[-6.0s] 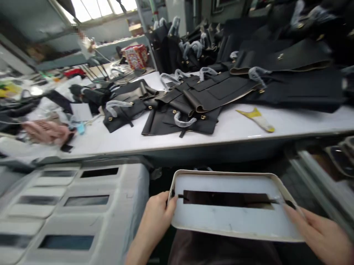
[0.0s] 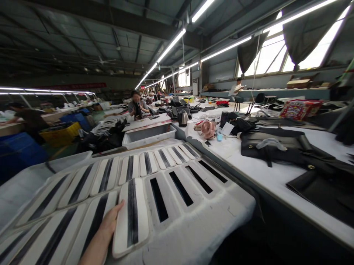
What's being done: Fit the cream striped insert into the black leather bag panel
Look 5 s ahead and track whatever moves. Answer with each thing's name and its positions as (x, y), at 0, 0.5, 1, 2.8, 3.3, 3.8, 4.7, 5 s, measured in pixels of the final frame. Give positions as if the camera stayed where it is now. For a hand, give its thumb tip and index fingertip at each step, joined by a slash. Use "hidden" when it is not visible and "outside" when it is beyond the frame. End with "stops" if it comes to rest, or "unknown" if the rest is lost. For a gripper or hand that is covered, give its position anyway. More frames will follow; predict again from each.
cream insert with dark stripe: (132, 215) (119, 212) (153, 211) hidden hidden hidden hidden hidden
left hand: (127, 202)/(130, 205) (107, 200)/(117, 203) (142, 189)/(144, 185) outside unknown

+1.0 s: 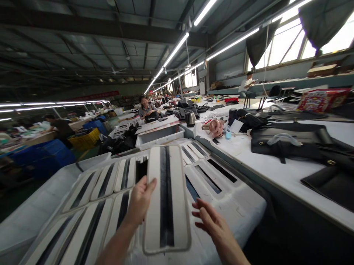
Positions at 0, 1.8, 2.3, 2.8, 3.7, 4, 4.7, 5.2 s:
left hand: (157, 179)/(157, 177) outside unknown

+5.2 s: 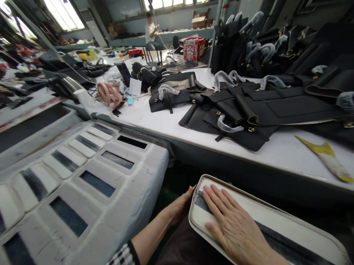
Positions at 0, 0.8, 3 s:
cream insert with dark stripe: (263, 234) (263, 228) (240, 225)
black leather bag panel: (254, 243) (255, 232) (232, 236)
left hand: (193, 186)/(208, 188) (199, 191)/(204, 185) (206, 201)/(203, 179)
right hand: (210, 218)/(204, 193) (211, 216)/(204, 191) (260, 204)/(250, 188)

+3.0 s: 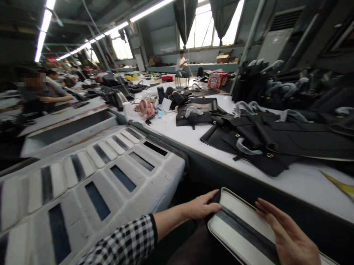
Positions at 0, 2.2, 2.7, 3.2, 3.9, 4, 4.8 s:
cream insert with dark stripe: (257, 239) (285, 253) (277, 247) (279, 252) (280, 250) (280, 248) (274, 245)
black leather bag panel: (249, 249) outside (286, 261) outside (280, 264) (281, 264) (276, 257)
left hand: (224, 210)/(221, 192) outside outside outside outside outside outside

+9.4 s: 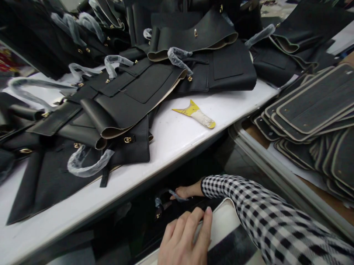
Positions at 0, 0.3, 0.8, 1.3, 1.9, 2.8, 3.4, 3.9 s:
cream insert with dark stripe: (216, 247) (219, 256) outside outside outside outside outside outside
black leather bag panel: (191, 212) (190, 211) (184, 252) outside outside outside outside outside
left hand: (200, 231)/(209, 212) (208, 239)/(213, 217) (209, 255)/(219, 229) outside/(169, 239) outside outside outside outside
right hand: (171, 200)/(175, 199) (171, 199)/(174, 198) (204, 210)/(201, 205) (188, 223)/(184, 215) (163, 233)/(177, 230) outside/(148, 252) outside outside

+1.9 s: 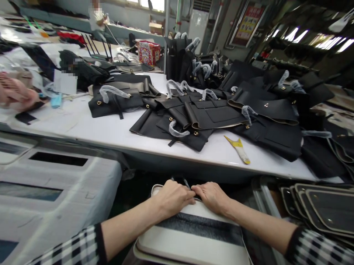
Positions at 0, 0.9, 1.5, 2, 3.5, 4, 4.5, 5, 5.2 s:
cream insert with dark stripe: (191, 227) (189, 227) (180, 226) (176, 223) (197, 226) (192, 220) (198, 226) (197, 231) (199, 232)
black leather bag panel: (191, 217) (186, 221) (174, 222) (171, 217) (196, 207) (190, 193) (198, 220) (198, 225) (200, 224)
left hand: (196, 200)/(191, 201) (175, 198)/(181, 191) (168, 196)/(173, 185) (159, 195)/(166, 189) (163, 192)/(161, 191) (166, 187)/(167, 189) (187, 216)/(192, 217) outside outside
right hand: (194, 188)/(195, 197) (181, 191)/(176, 193) (174, 191)/(170, 194) (165, 186)/(160, 194) (206, 200)/(197, 194) (215, 199)/(207, 194) (218, 204)/(213, 190) outside outside

